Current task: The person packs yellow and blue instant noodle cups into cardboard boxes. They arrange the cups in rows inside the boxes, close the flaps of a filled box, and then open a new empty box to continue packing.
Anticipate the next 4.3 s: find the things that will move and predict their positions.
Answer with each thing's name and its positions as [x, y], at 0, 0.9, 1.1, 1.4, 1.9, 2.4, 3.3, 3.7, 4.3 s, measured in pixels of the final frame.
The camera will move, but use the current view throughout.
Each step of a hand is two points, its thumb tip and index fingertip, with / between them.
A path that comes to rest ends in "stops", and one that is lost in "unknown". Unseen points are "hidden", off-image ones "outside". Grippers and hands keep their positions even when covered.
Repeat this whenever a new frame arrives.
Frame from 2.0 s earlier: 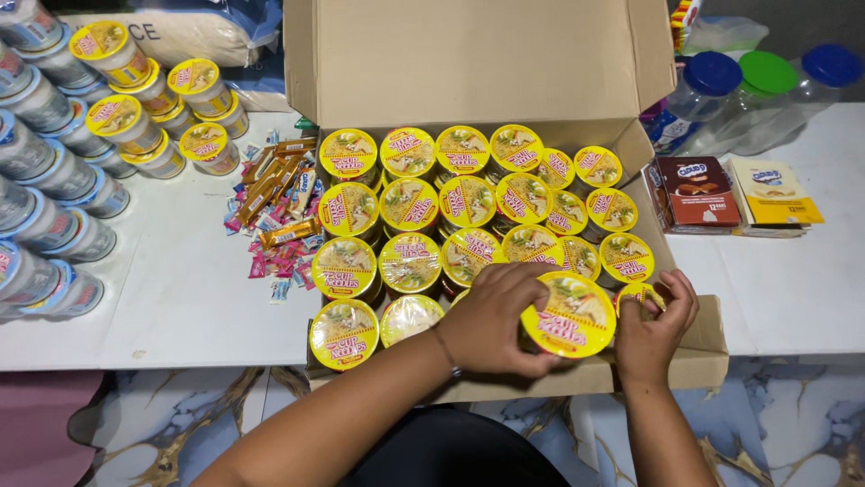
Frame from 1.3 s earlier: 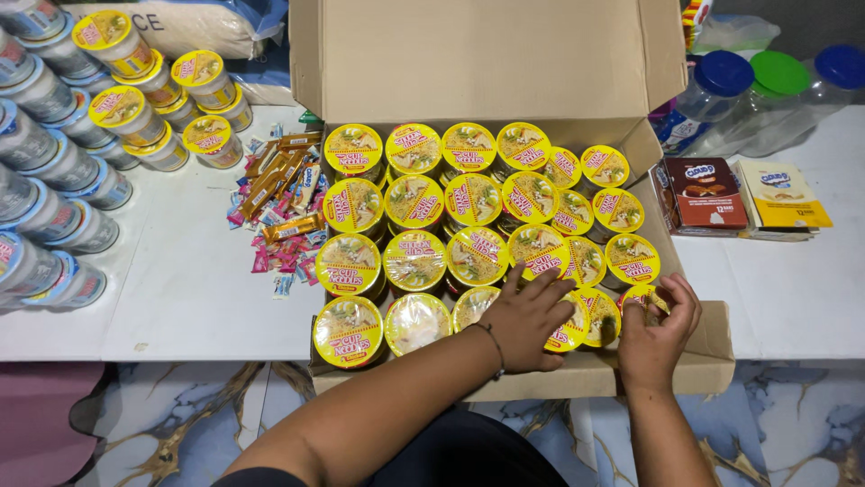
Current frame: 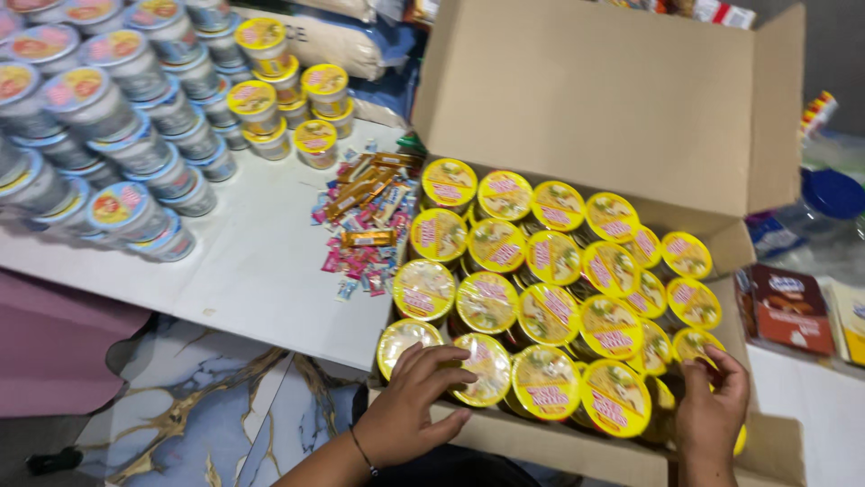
yellow noodle cup: [255, 106] [255, 106] [255, 106] [253, 107] [246, 106] [271, 150] [496, 374] [491, 376] [447, 334]
yellow noodle cup: [326, 87] [326, 87] [326, 87] [324, 90] [314, 84] [349, 123] [592, 384] [640, 354] [695, 257]
left hand: [466, 418]/[473, 377] [250, 149]/[214, 118] [263, 131]/[222, 95] [276, 128]/[240, 100] [266, 122]/[230, 100] [294, 180]/[243, 132] [491, 422]/[484, 340] [481, 424]/[481, 341] [459, 373]/[425, 314]
right hand: [689, 361]/[708, 352] [339, 132]/[349, 105] [335, 127]/[351, 97] [319, 119]/[337, 86] [305, 107]/[327, 84] [339, 158]/[370, 130] [563, 421]/[614, 391] [607, 383]/[663, 368] [667, 278]/[710, 261]

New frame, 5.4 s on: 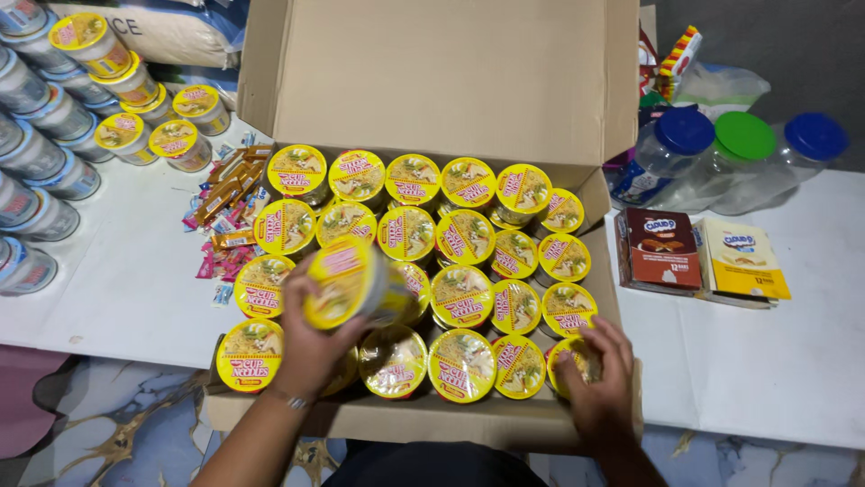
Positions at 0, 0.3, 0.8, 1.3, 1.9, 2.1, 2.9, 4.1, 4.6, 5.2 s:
yellow noodle cup: [351, 283] [535, 240] stops
yellow noodle cup: [126, 137] [126, 137] [126, 137] [126, 137] [126, 137] [126, 137] [126, 137] [95, 185] [98, 351] [222, 357]
yellow noodle cup: [85, 41] [85, 41] [85, 41] [85, 41] [85, 41] [85, 41] [85, 41] [116, 113] [172, 304] [409, 323]
left hand: [364, 320]/[320, 291] [541, 279]/[509, 240] [527, 271]/[505, 225] [517, 320]/[507, 276] [286, 384]/[274, 365] [196, 407]/[185, 390] [25, 257]/[14, 234] [107, 203]/[59, 179] [49, 357]/[82, 331] [194, 394]/[190, 350]
right hand: [564, 352]/[584, 327] [579, 353]/[595, 334] [576, 363]/[589, 344] [574, 358]/[585, 338] [431, 332]/[431, 322] [295, 349]/[291, 339] [109, 188]/[105, 145] [85, 137]/[115, 104] [148, 341]/[186, 295] [392, 366]/[432, 319]

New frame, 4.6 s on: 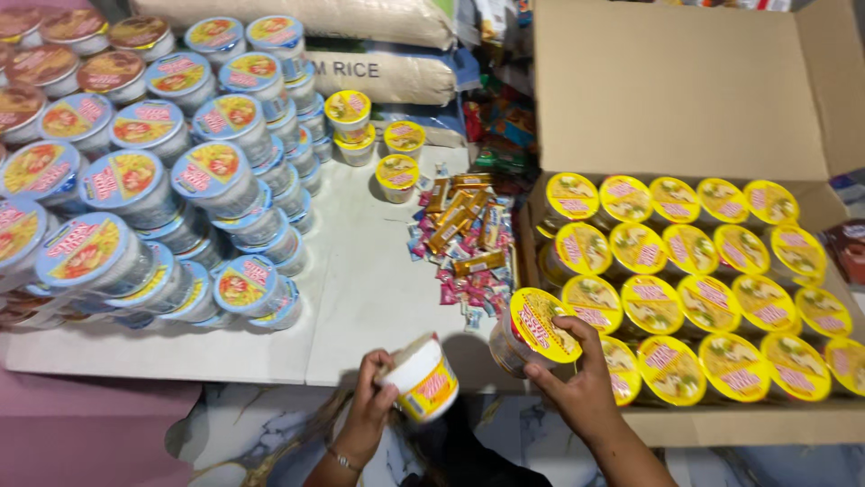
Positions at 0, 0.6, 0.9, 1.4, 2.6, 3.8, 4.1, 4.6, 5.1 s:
yellow noodle cup: [420, 380] [625, 379] [758, 356] [772, 364] outside outside outside stops
yellow noodle cup: [539, 330] [809, 338] outside [839, 306] stops
left hand: [393, 388]/[391, 362] [631, 416]/[594, 373] [773, 402]/[728, 359] [785, 408]/[751, 365] outside outside outside outside [659, 448]/[661, 435]
right hand: [527, 367]/[557, 321] [782, 379]/[837, 332] outside [818, 337]/[841, 299] outside outside outside outside [719, 351]/[727, 339]

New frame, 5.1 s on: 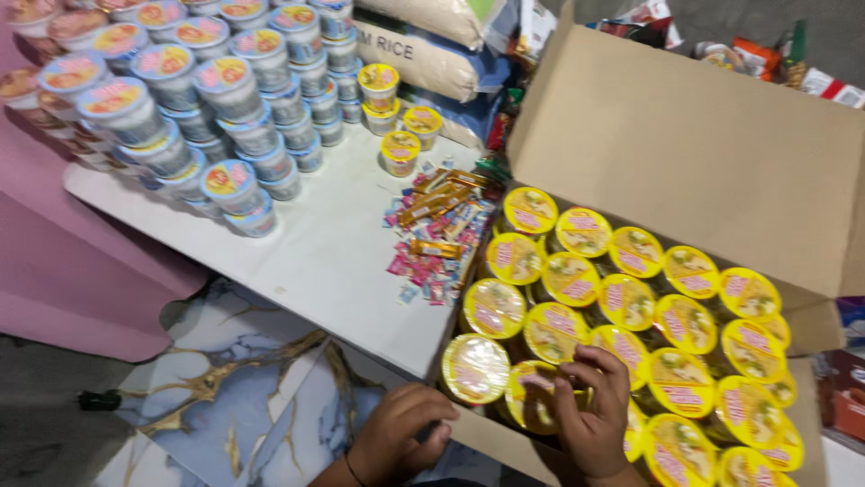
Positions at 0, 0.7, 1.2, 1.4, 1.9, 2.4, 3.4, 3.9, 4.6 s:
yellow noodle cup: [378, 84] [378, 84] [378, 84] [378, 84] [372, 91] [369, 99] [449, 323] [564, 400] [662, 452]
yellow noodle cup: [400, 152] [400, 152] [400, 152] [400, 152] [391, 158] [393, 165] [549, 351] [675, 452] outside
left hand: [445, 429]/[449, 416] [345, 316]/[350, 292] [350, 232]/[342, 198] [358, 171]/[344, 135] [383, 119]/[360, 88] [383, 117]/[358, 96] [435, 358]/[431, 298] [549, 453]/[540, 379] outside/[641, 430]
right hand: [560, 380]/[567, 368] [436, 282]/[449, 254] [401, 203]/[414, 173] [389, 181]/[405, 149] [370, 175]/[392, 145] [373, 174]/[394, 155] [521, 374]/[564, 339] [639, 474]/[703, 452] [824, 411]/outside

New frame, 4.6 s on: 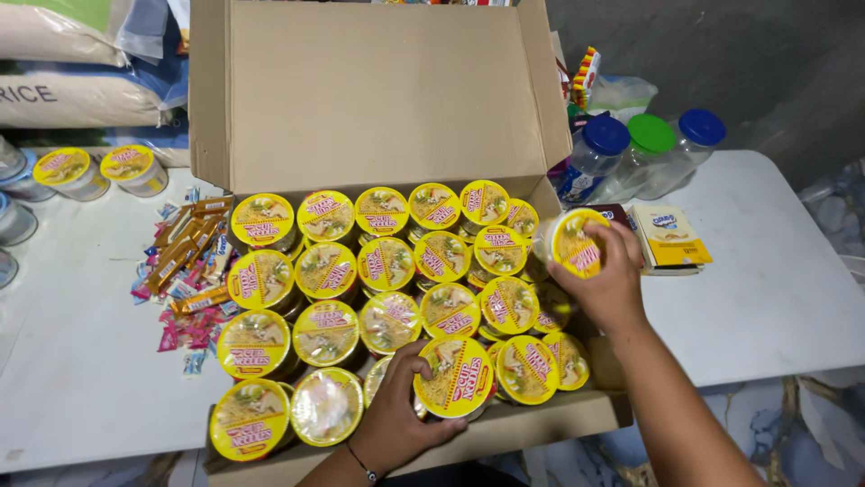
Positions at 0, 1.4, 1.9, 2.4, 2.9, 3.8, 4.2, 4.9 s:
yellow noodle cup: [454, 377] [482, 363] [551, 230] [542, 236] stops
yellow noodle cup: [576, 243] [524, 189] stops
left hand: [461, 425]/[428, 372] [497, 410]/[459, 358] [570, 260]/[535, 219] [565, 269]/[528, 230] [490, 420]/[478, 406] outside outside [67, 415]/[69, 394]
right hand: [553, 270]/[590, 232] [601, 348]/[612, 325] [584, 353]/[598, 329] [588, 350]/[602, 326] [596, 352]/[602, 330] [294, 405]/[299, 366] [294, 411]/[295, 388] [112, 310]/[112, 276]

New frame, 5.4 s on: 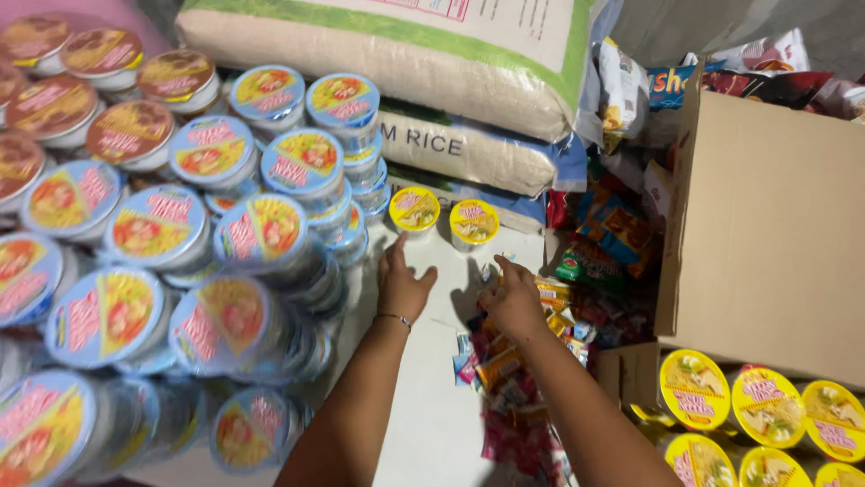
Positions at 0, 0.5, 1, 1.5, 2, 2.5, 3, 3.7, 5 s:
yellow noodle cup: [414, 212] [423, 222] [426, 268] [451, 426] outside outside outside outside outside
yellow noodle cup: [473, 225] [481, 235] [490, 254] [533, 339] outside outside outside outside outside
left hand: [435, 270]/[405, 232] [449, 246]/[418, 219] [447, 285]/[415, 261] [462, 461]/[435, 418] outside outside outside outside outside
right hand: [481, 293]/[497, 254] [459, 258]/[487, 237] [472, 274]/[497, 256] [512, 376]/[551, 341] outside outside outside outside outside

